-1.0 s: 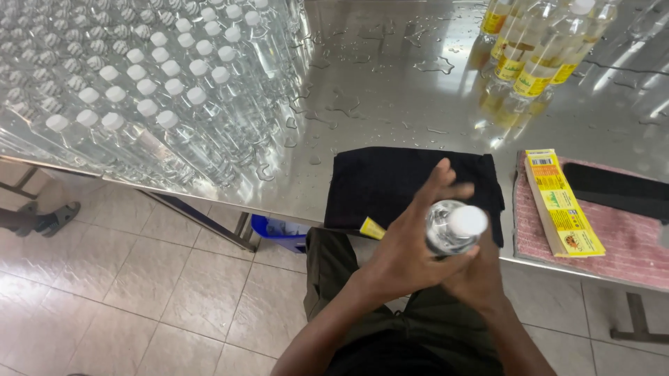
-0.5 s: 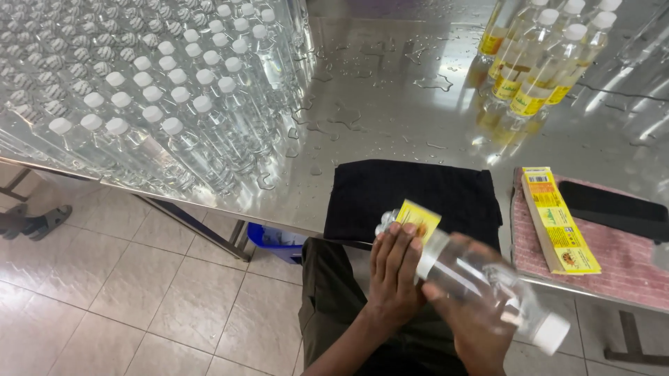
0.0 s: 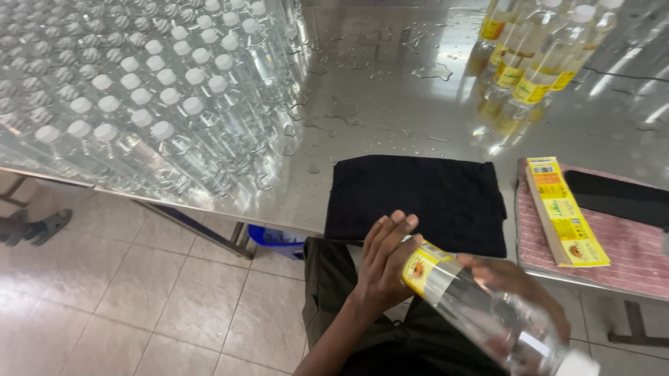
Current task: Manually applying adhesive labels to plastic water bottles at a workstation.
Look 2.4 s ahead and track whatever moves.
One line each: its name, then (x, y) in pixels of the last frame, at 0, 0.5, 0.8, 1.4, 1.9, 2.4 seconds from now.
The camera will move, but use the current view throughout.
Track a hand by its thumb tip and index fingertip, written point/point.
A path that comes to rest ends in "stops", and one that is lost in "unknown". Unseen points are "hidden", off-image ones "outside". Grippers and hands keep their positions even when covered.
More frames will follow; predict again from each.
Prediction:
clear plastic bottle with white cap: (489, 311) (575, 79) (582, 63) (524, 56) (482, 37) (464, 32)
yellow adhesive label: (426, 269) (555, 104) (561, 92) (505, 84) (474, 63) (458, 59)
clear bottle with yellow label: (552, 59) (552, 59) (552, 59) (493, 45) (457, 28) (445, 23)
clear bottle with yellow label: (525, 46) (525, 46) (525, 46) (507, 17) (480, 8) (469, 3)
left hand: (430, 265)/(417, 237) (418, 224)/(402, 197) (416, 221)/(402, 196) (416, 218)/(402, 194) (413, 214)/(404, 192) (410, 218)/(402, 195)
right hand: (478, 331)/(480, 274) (542, 103)/(584, 75) (546, 88)/(589, 46) (482, 81)/(558, 42) (446, 61)/(522, 34) (441, 65)/(508, 33)

